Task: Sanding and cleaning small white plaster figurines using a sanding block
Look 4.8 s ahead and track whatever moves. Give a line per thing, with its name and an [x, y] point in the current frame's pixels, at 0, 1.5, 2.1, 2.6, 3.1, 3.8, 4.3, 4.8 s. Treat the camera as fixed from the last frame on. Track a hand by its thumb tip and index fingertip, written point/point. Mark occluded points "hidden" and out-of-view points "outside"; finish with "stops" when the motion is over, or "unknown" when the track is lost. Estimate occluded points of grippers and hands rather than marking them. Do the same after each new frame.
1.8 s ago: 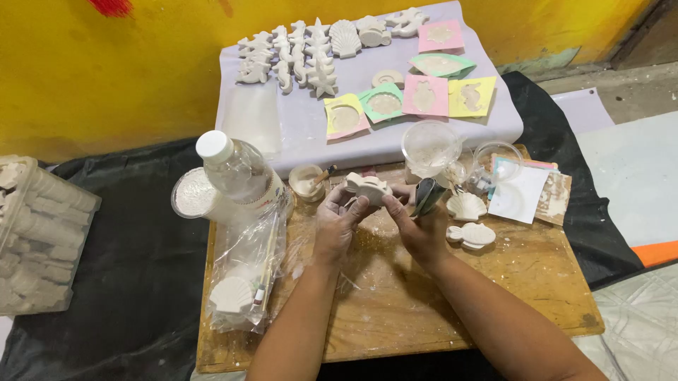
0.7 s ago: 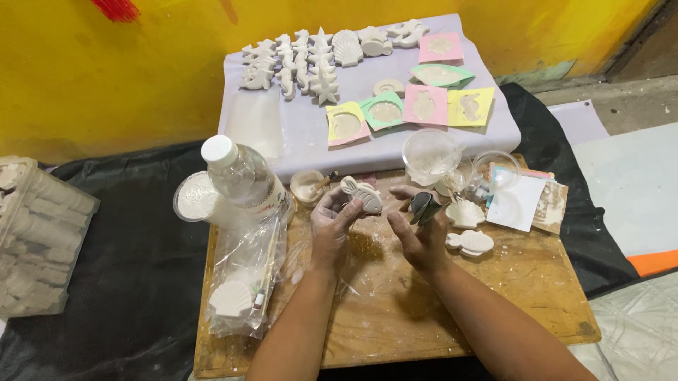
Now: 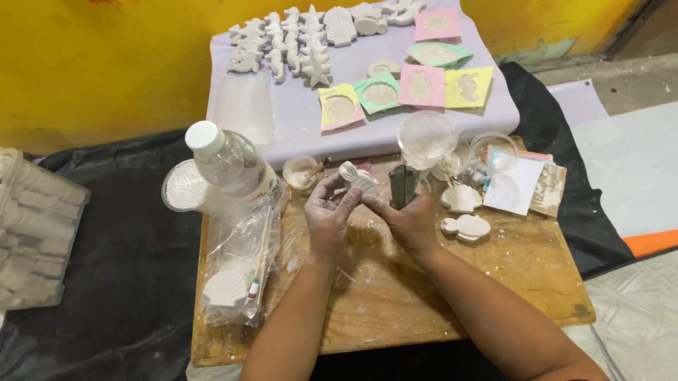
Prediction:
white plaster fish figurine: [359, 179] [360, 184] [357, 182] [349, 179] stops
folded green sandpaper: [403, 185] [412, 183] [425, 188] [387, 218] [397, 205] [378, 225] stops
left hand: [361, 188]/[345, 173] [352, 186]/[357, 171] [348, 185]/[356, 174] [346, 188]/[352, 176] [347, 183]/[351, 172] [340, 183]/[347, 174] stops
right hand: [360, 197]/[391, 202] [373, 196]/[394, 200] [397, 186]/[403, 201] [367, 203]/[377, 205] [380, 195]/[389, 203] [361, 215]/[375, 221] stops

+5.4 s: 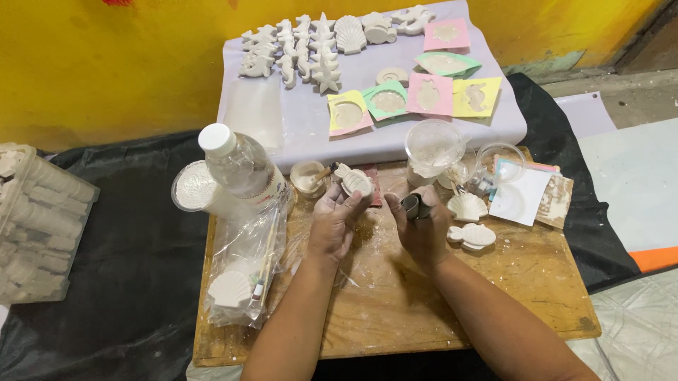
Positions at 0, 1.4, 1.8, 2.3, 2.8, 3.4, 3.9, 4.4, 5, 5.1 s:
white plaster fish figurine: [355, 181] [363, 180] [356, 180] [329, 166] [345, 170] [365, 182] [380, 203] [453, 242] [474, 266] [474, 266]
folded green sandpaper: [414, 205] [428, 195] [414, 191] [388, 188] [392, 180] stops
left hand: [360, 193]/[354, 179] [366, 201]/[340, 173] [343, 186]/[335, 175] [327, 182]/[317, 168] [342, 183]/[327, 168] [352, 188]/[344, 172] [372, 198]/[367, 180] [360, 190]/[369, 182] [370, 198]/[376, 185] [370, 197]/[376, 184]
right hand: [390, 194]/[413, 207] [398, 187]/[408, 198] [379, 203]/[403, 210] [375, 198]/[384, 213] [385, 190]/[392, 192] [383, 209]/[398, 204] [381, 223]/[389, 188] [452, 262]/[452, 228] [475, 284]/[476, 252] [475, 283]/[477, 251]

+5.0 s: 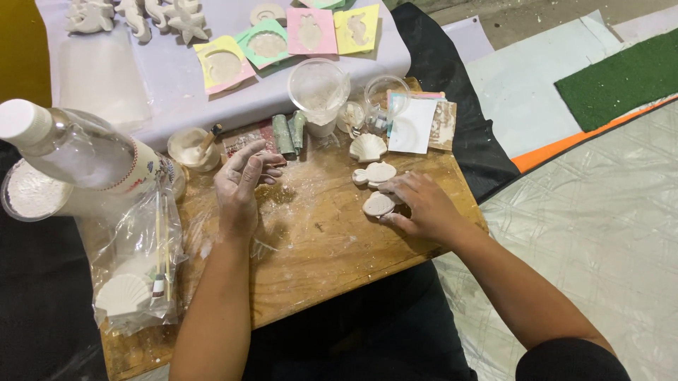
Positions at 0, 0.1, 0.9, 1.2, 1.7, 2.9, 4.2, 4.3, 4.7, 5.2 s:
folded green sandpaper: [288, 132] [288, 132] [288, 132] [288, 132] [288, 132] [288, 132] [288, 132] [288, 132] [283, 121] [278, 149]
white plaster starfish figurine: [189, 24] [189, 24] [189, 24] [189, 24] [189, 24] [148, 35] [223, 146] [223, 146] [222, 153] [230, 162]
left hand: [255, 158]/[263, 142] [255, 157]/[263, 142] [257, 156]/[259, 149] [264, 156]/[270, 174] [251, 155]/[248, 147] [229, 162]/[230, 147] [200, 154]/[233, 133] [200, 152]/[237, 131] [194, 152]/[243, 133] [200, 156]/[248, 141]
right hand: [384, 219]/[380, 190] [384, 218]/[381, 189] [395, 214]/[394, 190] [281, 157]/[299, 161] [184, 1]/outside [118, 35]/[142, 11] [282, 171]/[284, 140] [282, 166]/[283, 135] [283, 145]/[278, 129] [269, 157]/[284, 135]

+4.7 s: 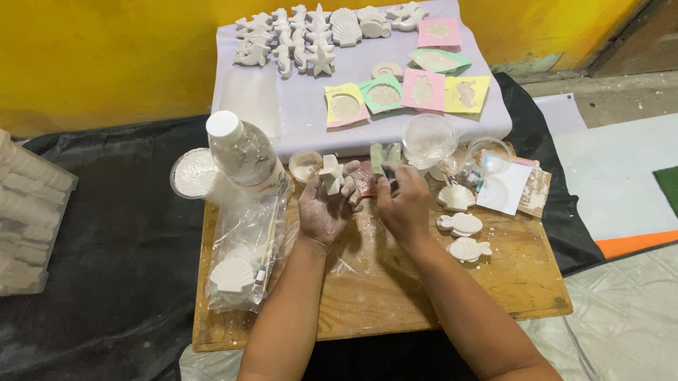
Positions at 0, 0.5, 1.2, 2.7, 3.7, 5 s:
folded green sandpaper: [386, 159] [379, 181] [390, 181] [405, 172] [399, 176] [397, 176]
white plaster starfish figurine: [332, 175] [335, 183] [350, 187] [358, 179] [363, 185] [366, 186]
left hand: [317, 170]/[356, 162] [319, 174]/[356, 170] [340, 177]/[366, 177] [370, 189]/[356, 175] [372, 191]/[363, 171] [369, 197]/[364, 176]
right hand: [385, 179]/[383, 165] [375, 187]/[390, 171] [383, 184]/[387, 189] [395, 172]/[401, 184] stops

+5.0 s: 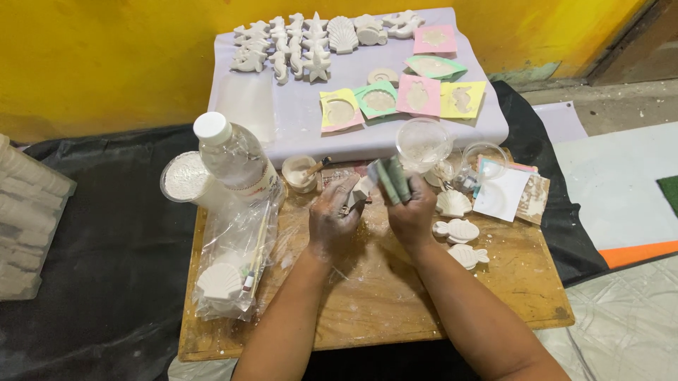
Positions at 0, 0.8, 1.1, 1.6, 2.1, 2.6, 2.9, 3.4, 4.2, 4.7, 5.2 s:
white plaster starfish figurine: [359, 190] [359, 187] [358, 188] [356, 192] [356, 187] [350, 181] [352, 180] [351, 186] [353, 199] [354, 204] [352, 205]
left hand: [362, 202]/[357, 180] [359, 198]/[353, 179] [361, 197]/[354, 178] [361, 200]/[354, 181] [363, 196]/[355, 181] [360, 190]/[352, 177] [351, 187]/[348, 177] [338, 179]/[349, 169] [348, 189]/[357, 184] stops
right hand: [377, 181]/[390, 189] [382, 181]/[392, 187] [382, 180]/[393, 184] [368, 184]/[382, 188] [371, 183]/[384, 189] [391, 173]/[404, 187] [389, 173]/[401, 185] [383, 172]/[394, 180] [377, 188]/[388, 184] [367, 191]/[379, 187] [368, 194]/[382, 192]

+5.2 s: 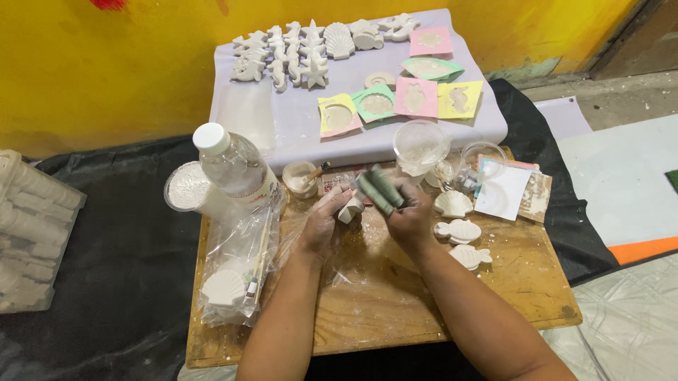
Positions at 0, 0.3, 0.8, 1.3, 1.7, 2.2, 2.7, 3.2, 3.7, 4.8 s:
folded green sandpaper: [379, 190] [381, 188] [377, 188] [384, 184] [382, 186] [374, 193] [377, 194] [379, 190] [396, 177] [372, 211]
white plaster starfish figurine: [351, 207] [351, 208] [353, 208] [354, 207] [352, 206] [352, 207] [344, 205] [350, 206] [356, 198] [341, 185]
left hand: [351, 192]/[359, 187] [349, 194]/[358, 190] [357, 194]/[363, 187] [352, 194]/[361, 185] [350, 193]/[360, 187] [351, 192]/[361, 184] [343, 188]/[356, 183] [349, 191]/[360, 182] [356, 195]/[357, 174] [346, 184]/[340, 174]
right hand: [366, 197]/[380, 194] [369, 195]/[381, 191] [363, 192]/[376, 190] [371, 187]/[383, 188] [366, 189]/[382, 190] [365, 198]/[378, 197] [363, 200]/[377, 194] [365, 195]/[379, 193] [385, 181]/[399, 185] [363, 205]/[363, 202]

